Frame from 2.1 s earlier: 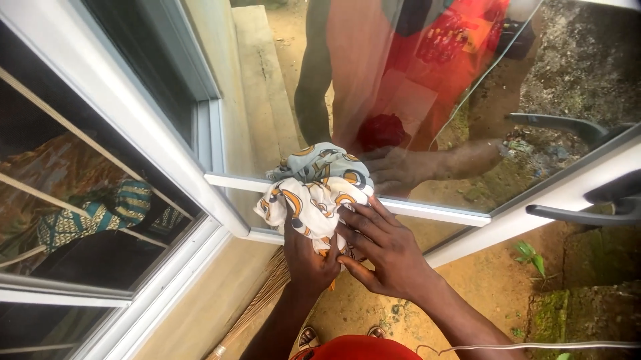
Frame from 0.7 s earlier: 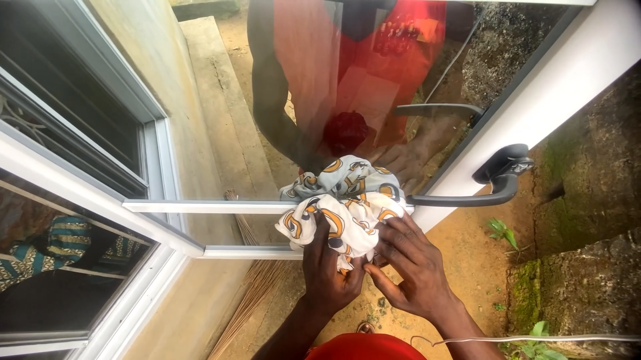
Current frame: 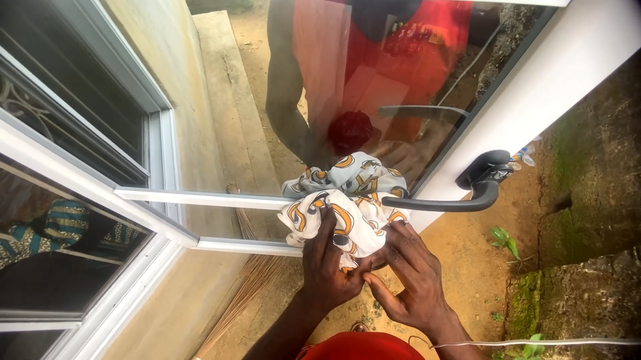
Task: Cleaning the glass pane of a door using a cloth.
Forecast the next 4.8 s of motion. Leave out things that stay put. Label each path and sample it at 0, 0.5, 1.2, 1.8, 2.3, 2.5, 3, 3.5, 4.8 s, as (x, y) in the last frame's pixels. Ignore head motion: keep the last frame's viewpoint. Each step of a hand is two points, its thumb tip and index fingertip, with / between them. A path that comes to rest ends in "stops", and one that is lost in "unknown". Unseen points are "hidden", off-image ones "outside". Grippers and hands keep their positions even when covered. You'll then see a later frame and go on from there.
white cloth with orange and navy pattern: (340, 222) (336, 208) (312, 162) (281, 119) (271, 72) (278, 68) (278, 63) (246, 62) (145, 68)
left hand: (368, 256)/(345, 222) (363, 234)/(341, 204) (334, 180)/(316, 156) (308, 160)/(283, 114) (321, 112)/(288, 65) (324, 114)/(288, 59) (310, 109)/(267, 38) (286, 105)/(227, 44) (200, 87)/(120, 34)
right hand: (366, 276)/(378, 248) (365, 280)/(371, 243) (365, 289)/(372, 252) (308, 261)/(314, 214) (285, 247)/(307, 162) (284, 237)/(307, 144) (285, 217)/(302, 118) (259, 201)/(258, 115) (178, 179)/(119, 63)

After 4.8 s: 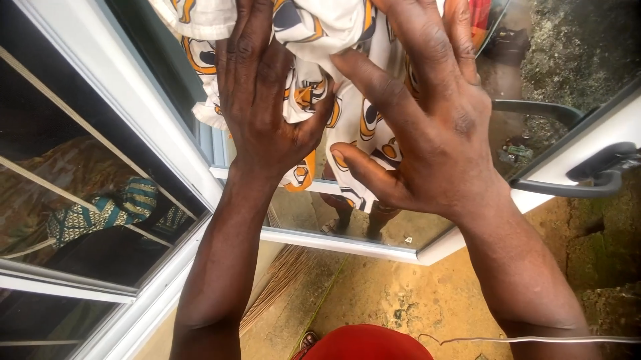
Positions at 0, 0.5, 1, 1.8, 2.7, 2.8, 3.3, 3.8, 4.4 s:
white cloth with orange and navy pattern: (320, 65) (283, 60) (268, 63) (256, 76) (282, 111) (284, 117) (287, 152) (284, 177) (308, 198)
left hand: (328, 85)/(297, 42) (305, 81)/(266, 26) (295, 85)/(240, 35) (288, 107)/(239, 65) (304, 163)/(268, 138) (301, 169)/(270, 145) (301, 188)/(275, 169) (300, 200)/(281, 179) (321, 216)/(293, 193)
right hand: (337, 143)/(345, 58) (330, 122)/(329, 55) (324, 116)/(310, 50) (301, 109)/(288, 59) (279, 170)/(273, 139) (277, 175)/(272, 147) (284, 204)/(274, 175) (299, 226)/(288, 194) (337, 247)/(326, 212)

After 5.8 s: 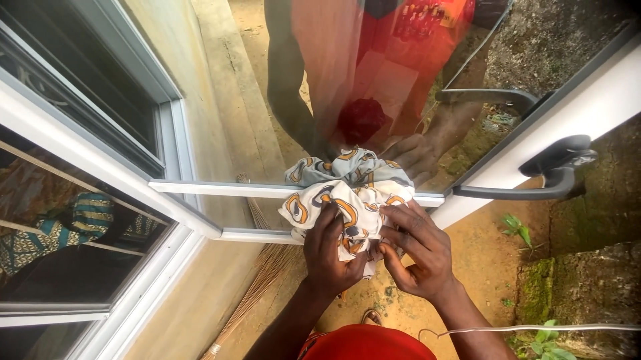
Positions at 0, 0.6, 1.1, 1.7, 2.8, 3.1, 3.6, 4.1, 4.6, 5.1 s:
white cloth with orange and navy pattern: (346, 212) (363, 209) (358, 199) (359, 187) (333, 151) (319, 123) (309, 87) (316, 61) (295, 58) (265, 52)
left hand: (360, 241)/(342, 215) (378, 239)/(362, 212) (379, 227)/(361, 203) (388, 219)/(375, 190) (355, 185)/(337, 149) (352, 158)/(326, 121) (354, 133)/(319, 77) (348, 111)/(304, 42) (314, 95)/(273, 19) (267, 73)/outside
right hand: (382, 245)/(381, 233) (397, 251)/(397, 233) (384, 269)/(388, 232) (376, 263)/(382, 224) (399, 247)/(405, 208) (373, 245)/(377, 203) (343, 243)/(357, 165) (329, 216)/(361, 92) (327, 190)/(348, 79) (308, 170)/(315, 63)

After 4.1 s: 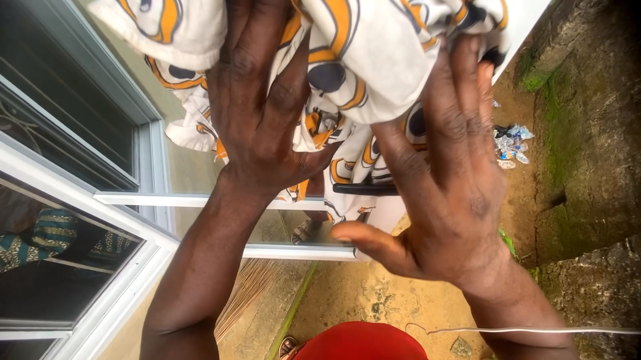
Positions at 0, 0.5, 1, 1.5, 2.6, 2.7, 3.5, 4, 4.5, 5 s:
white cloth with orange and navy pattern: (325, 65) (305, 59) (272, 51) (252, 42) (190, 39) (182, 36) (130, 51) (121, 79) (156, 129) (180, 164)
left hand: (353, 120)/(312, 44) (319, 102)/(282, 17) (270, 76)/outside (249, 61)/outside (157, 32)/outside (148, 31)/outside (129, 46)/outside (144, 87)/(35, 22) (185, 160)/(124, 122) (205, 193)/(164, 172)
right hand: (337, 232)/(373, 99) (337, 204)/(363, 83) (316, 182)/(329, 64) (298, 165)/(299, 50) (247, 134)/(213, 20) (242, 131)/(205, 17) (198, 128)/(146, 29) (191, 172)/(144, 84) (210, 223)/(183, 161) (222, 248)/(204, 193)

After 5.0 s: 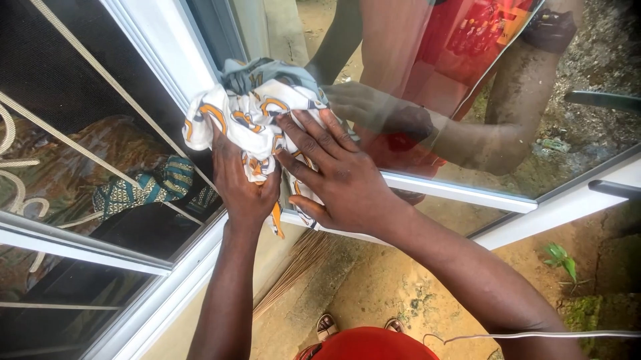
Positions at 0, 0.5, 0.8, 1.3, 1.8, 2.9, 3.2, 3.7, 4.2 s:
white cloth with orange and navy pattern: (262, 125) (275, 151) (292, 170) (315, 179) (340, 190) (399, 203) (403, 203) (409, 191) (405, 175)
left hand: (275, 156)/(247, 132) (288, 176)/(265, 156) (304, 187)/(285, 168) (330, 202)/(311, 181) (359, 213)/(338, 191) (424, 243)/(401, 206) (433, 245)/(408, 207) (442, 234)/(411, 190) (430, 205)/(407, 168)
right hand: (287, 200)/(279, 151) (298, 217)/(292, 174) (309, 227)/(306, 185) (337, 237)/(332, 199) (361, 247)/(361, 210) (408, 254)/(425, 233) (412, 258)/(434, 232) (417, 256)/(439, 225) (476, 268)/(483, 247)

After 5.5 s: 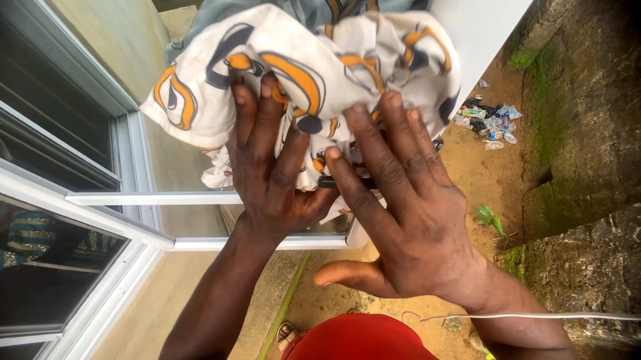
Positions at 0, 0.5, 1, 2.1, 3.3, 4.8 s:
white cloth with orange and navy pattern: (306, 90) (305, 64) (291, 57) (272, 52) (226, 50) (145, 71)
left hand: (348, 169)/(302, 123) (304, 156)/(296, 102) (307, 134)/(266, 78) (262, 105)/(221, 33) (241, 108)/(171, 26) (197, 151)/(102, 108)
right hand: (315, 281)/(329, 150) (308, 258)/(318, 117) (284, 259)/(295, 111) (267, 243)/(267, 88) (234, 244)/(217, 82) (168, 260)/(137, 143)

